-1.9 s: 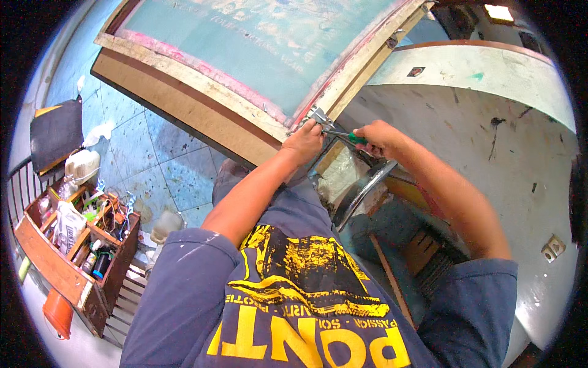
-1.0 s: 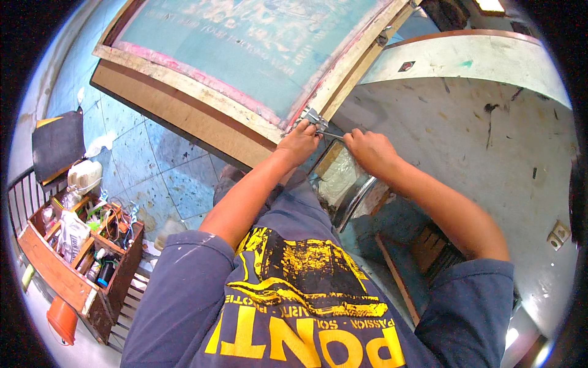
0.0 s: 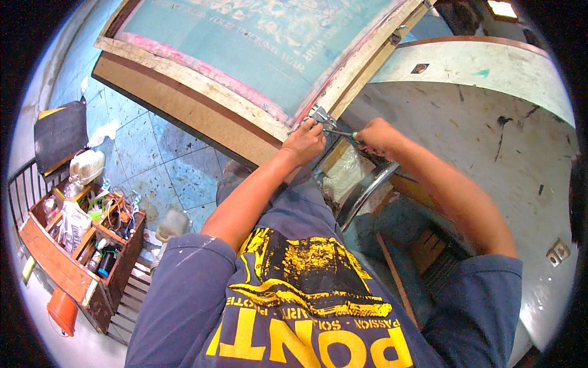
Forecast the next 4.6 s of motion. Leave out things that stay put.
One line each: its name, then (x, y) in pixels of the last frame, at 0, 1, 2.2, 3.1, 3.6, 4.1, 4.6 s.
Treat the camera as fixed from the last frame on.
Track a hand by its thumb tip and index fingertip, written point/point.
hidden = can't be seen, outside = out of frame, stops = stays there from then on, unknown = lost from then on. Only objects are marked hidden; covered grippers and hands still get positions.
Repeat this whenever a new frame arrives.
right hand: (355, 140)/(363, 145) (364, 151)/(364, 146) (359, 144)/(365, 142) (359, 150)/(362, 144) (362, 155)/(361, 146) (355, 142)/(361, 141) (353, 137)/(360, 148)

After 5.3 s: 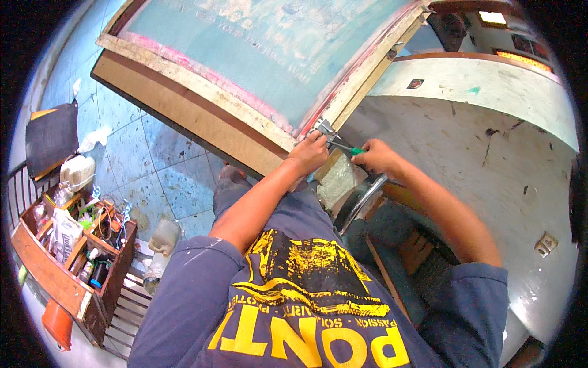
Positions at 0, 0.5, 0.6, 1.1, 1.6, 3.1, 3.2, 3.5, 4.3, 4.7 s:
left hand: (320, 155)/(316, 153) (300, 130)/(299, 119) (299, 129)/(297, 117) (300, 131)/(299, 118) (306, 129)/(300, 119) (307, 134)/(302, 124) (308, 135)/(303, 124) (308, 131)/(301, 121) stops
right hand: (357, 160)/(363, 160) (362, 158)/(362, 154) (361, 157)/(363, 153) (358, 155)/(360, 151) (357, 142)/(363, 150) (361, 144)/(366, 147) (364, 147)/(368, 153) (370, 156)/(371, 150) (366, 162)/(364, 149) (358, 152)/(364, 152)

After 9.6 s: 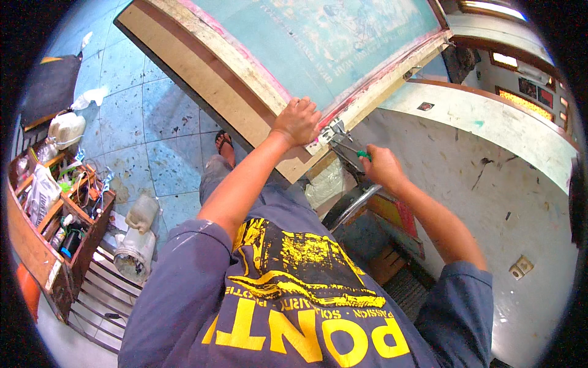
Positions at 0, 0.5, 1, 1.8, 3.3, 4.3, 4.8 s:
green-handled screwdriver: (359, 153) (356, 154) (355, 157) (358, 152) (355, 151) (367, 167) (343, 198)
left hand: (319, 126)/(312, 118) (319, 127)/(312, 118) (320, 126)/(313, 117) (317, 125)/(311, 118) (301, 116)/(302, 107) (290, 98)/(294, 91) (273, 94)/(273, 93)
right hand: (364, 157)/(367, 158) (363, 167)/(363, 160) (362, 162)/(365, 156) (365, 159)/(366, 158) (360, 159)/(362, 157) (367, 178)/(372, 171) (342, 209)/(345, 204)

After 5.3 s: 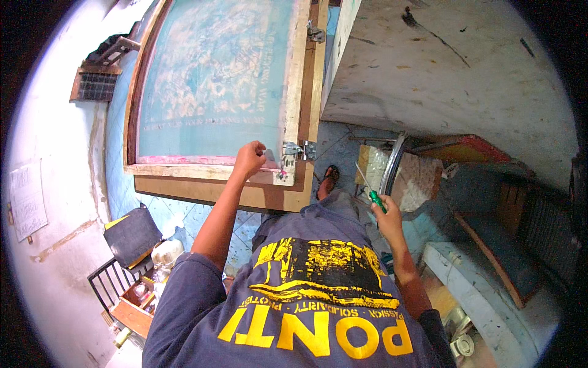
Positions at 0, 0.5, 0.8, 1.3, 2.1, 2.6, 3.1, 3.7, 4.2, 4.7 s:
green-handled screwdriver: (372, 193) (344, 178) (333, 166) (338, 171) (342, 170) (329, 154) (322, 138) (316, 135) (311, 132) (324, 133)
left hand: (263, 155)/(261, 150) (312, 174)/(309, 168) (294, 163)/(290, 145) (294, 156)/(291, 142) (296, 156)/(287, 146) (324, 161)/(328, 168) (323, 147)/(327, 150) (317, 149)/(321, 148) (317, 155)/(314, 147) (317, 146)/(318, 144)
right hand: (373, 205)/(377, 199) (342, 193)/(344, 187) (330, 180)/(333, 176) (334, 184)/(336, 181) (338, 184)/(341, 179) (327, 171)/(332, 160) (325, 152)/(329, 140) (319, 149)/(321, 140) (314, 145)/(318, 139) (330, 143)/(332, 135)

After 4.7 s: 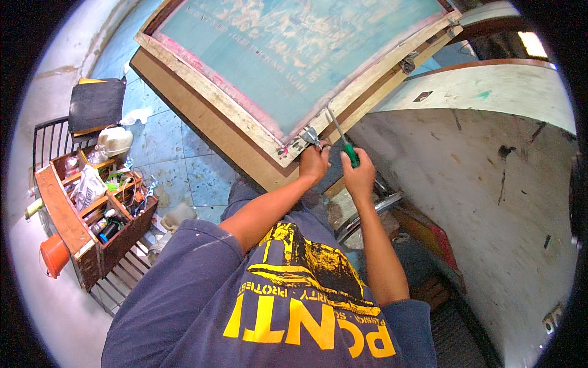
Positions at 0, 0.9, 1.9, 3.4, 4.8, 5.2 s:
green-handled screwdriver: (346, 144) (353, 167) (349, 157) (354, 164) (344, 165) (348, 165)
left hand: (328, 147)/(329, 146) (328, 150)/(331, 146) (327, 150)/(334, 155) (339, 151)/(343, 153) stops
right hand: (344, 157)/(351, 151) (359, 177)/(365, 171) (359, 163)/(360, 163) (356, 166)/(361, 174) (352, 183)/(352, 173) (354, 163)/(358, 169)

